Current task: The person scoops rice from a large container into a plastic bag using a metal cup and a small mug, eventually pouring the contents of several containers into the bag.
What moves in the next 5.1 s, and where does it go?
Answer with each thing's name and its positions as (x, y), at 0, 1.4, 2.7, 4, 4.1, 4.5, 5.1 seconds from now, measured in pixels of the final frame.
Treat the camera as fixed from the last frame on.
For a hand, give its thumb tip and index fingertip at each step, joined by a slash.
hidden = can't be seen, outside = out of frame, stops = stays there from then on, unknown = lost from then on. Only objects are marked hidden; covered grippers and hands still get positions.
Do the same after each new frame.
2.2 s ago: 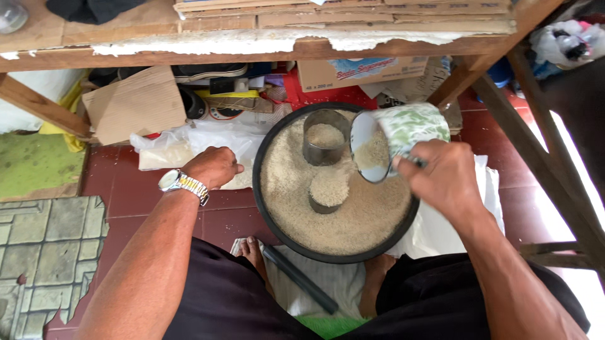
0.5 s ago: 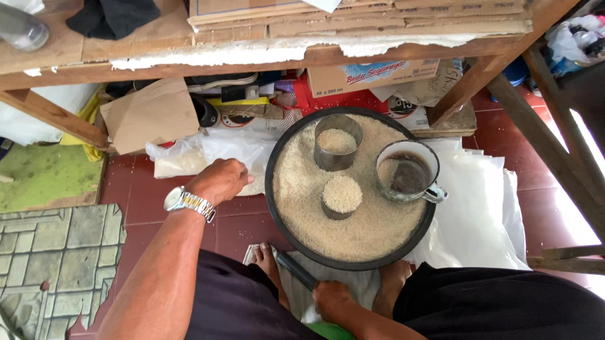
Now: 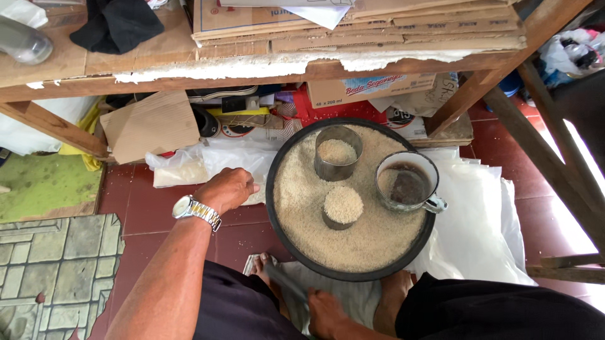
gray plastic pipe: (295, 289) (347, 212) (356, 191) (294, 216) (291, 214) (296, 207) (296, 207)
tall dark metal cup: (342, 209) (342, 209) (342, 209) (342, 209) (338, 205) (352, 203) (354, 204)
left hand: (257, 188)/(240, 198) (318, 189)/(319, 195) (323, 168)/(326, 184) (291, 176)/(286, 179) (293, 182)/(295, 187) (325, 185)/(328, 202) (335, 186)/(346, 188)
right hand: (316, 323)/(312, 297) (377, 253)/(370, 224) (384, 232)/(378, 210) (319, 229)/(349, 189) (319, 225)/(344, 188) (333, 221)/(360, 174) (367, 214)/(356, 200)

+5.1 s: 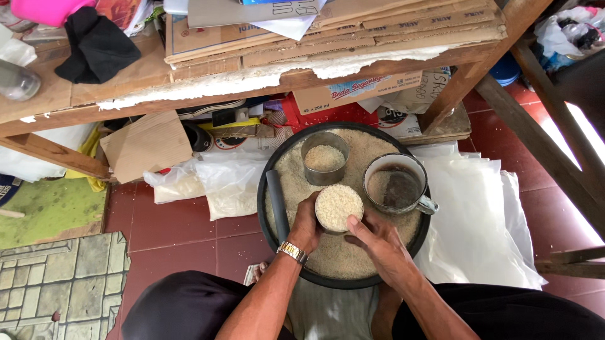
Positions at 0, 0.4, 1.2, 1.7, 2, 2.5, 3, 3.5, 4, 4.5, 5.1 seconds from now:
tall dark metal cup: (338, 210) (361, 189) (376, 170) (371, 178) (371, 178) (382, 167) (379, 165) (379, 162) (379, 161) (380, 155) (371, 149)
wide metal measuring cup: (324, 159) (326, 156) (331, 194) (331, 205) stops
left hand: (322, 192)/(335, 192) (302, 150)/(301, 166) (319, 200)/(315, 196) (311, 212)/(308, 205) (317, 211)/(315, 210) (273, 179)/(278, 186) (203, 178)/(204, 187) (221, 181)/(218, 193) stops
right hand: (348, 219)/(340, 205) (374, 203)/(369, 190) (382, 172)/(402, 165) (376, 186)/(398, 170) (377, 185)/(398, 165) (386, 173)/(403, 150) (381, 174)/(400, 147) (378, 178)/(397, 145) (375, 179)/(391, 147) (376, 175)/(391, 142) (368, 178)/(379, 147)

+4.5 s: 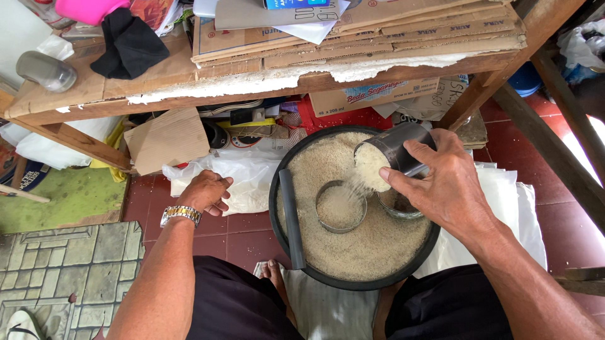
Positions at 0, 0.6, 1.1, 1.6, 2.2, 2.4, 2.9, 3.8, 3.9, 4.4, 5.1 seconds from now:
tall dark metal cup: (392, 158) (384, 151) (388, 147) (383, 148) (389, 147) (387, 146) (376, 146) stops
right hand: (388, 177)/(404, 146) (380, 178)/(392, 149) (380, 174)/(396, 145) (377, 179)/(391, 148) (381, 176)/(396, 149) (379, 176)/(393, 149) (370, 177)/(383, 148) (368, 180)/(385, 153) (368, 181)/(385, 153) (369, 180)/(388, 156) (367, 183)/(384, 158)

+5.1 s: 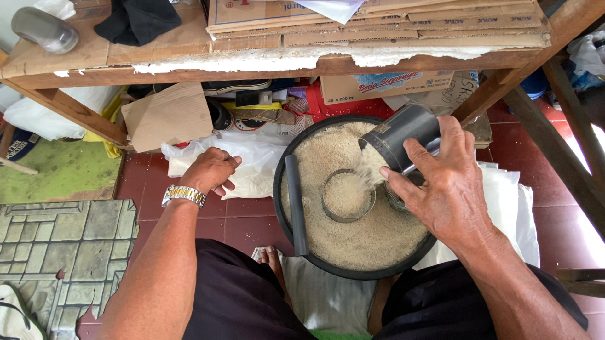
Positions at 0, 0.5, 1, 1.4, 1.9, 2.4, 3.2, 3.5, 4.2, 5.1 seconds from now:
tall dark metal cup: (400, 138) (401, 133) (398, 135) (397, 135) (390, 136) (393, 134) (388, 137) (384, 136) (388, 138) (404, 103)
right hand: (386, 172)/(406, 146) (384, 167)/(408, 144) (380, 169)/(402, 143) (381, 170)/(403, 144) (374, 170)/(394, 146) (376, 170)/(396, 143) (370, 172)/(393, 146) (368, 171)/(393, 145) (375, 176)/(400, 146) (391, 126)/(420, 90)

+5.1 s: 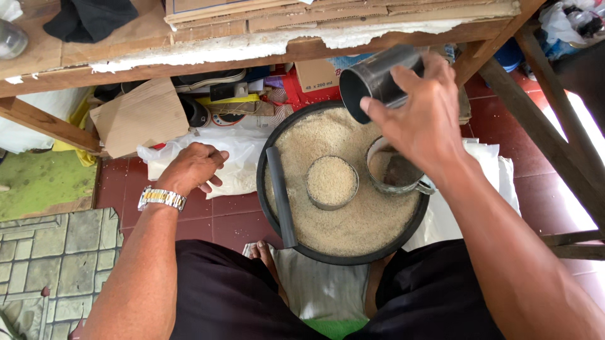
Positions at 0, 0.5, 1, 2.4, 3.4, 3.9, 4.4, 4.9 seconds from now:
tall dark metal cup: (380, 82) (357, 98) (382, 226) (376, 215) stops
clear plastic bag: hidden hidden hidden (467, 199) (332, 113) (330, 105) (287, 140) (268, 157)
left hand: (227, 152)/(225, 169) (223, 154)/(221, 169) (237, 151)/(234, 165) (234, 156)/(231, 169) (237, 93)/(267, 113) (228, 108)/(236, 105) (189, 147)/(190, 143) (184, 154)/(191, 153)
right hand: (368, 107)/(395, 67) (366, 97)/(363, 101) (386, 201)/(355, 205) (425, 223)/(437, 220) (354, 188)/(336, 177) (353, 131)/(348, 136) (335, 152)/(323, 157) (312, 161)/(298, 163)

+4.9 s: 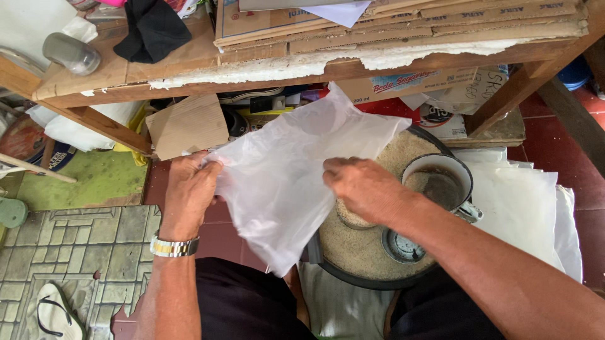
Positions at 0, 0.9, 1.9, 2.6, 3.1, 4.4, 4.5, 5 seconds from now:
wide metal measuring cup: (355, 213) (355, 213) (355, 213) (355, 213) (355, 213) (361, 198) (361, 196) (360, 179)
clear plastic bag: (298, 170) (329, 151) (348, 139) (367, 137) (364, 139) (371, 150) (372, 151) (372, 140)
left hand: (219, 168)/(226, 167) (283, 161)/(291, 169) (311, 152)/(310, 156) (313, 170)/(316, 155) (318, 154)/(320, 156) (333, 188)/(343, 187) (330, 191)/(339, 190) (329, 167)/(333, 167)
right hand: (339, 181)/(326, 182) (331, 199)/(333, 184) (356, 133)/(362, 126) (424, 150)/(432, 142) (410, 156)/(413, 144) (390, 205)/(375, 191) (393, 202)/(383, 187) (396, 184)/(382, 176)

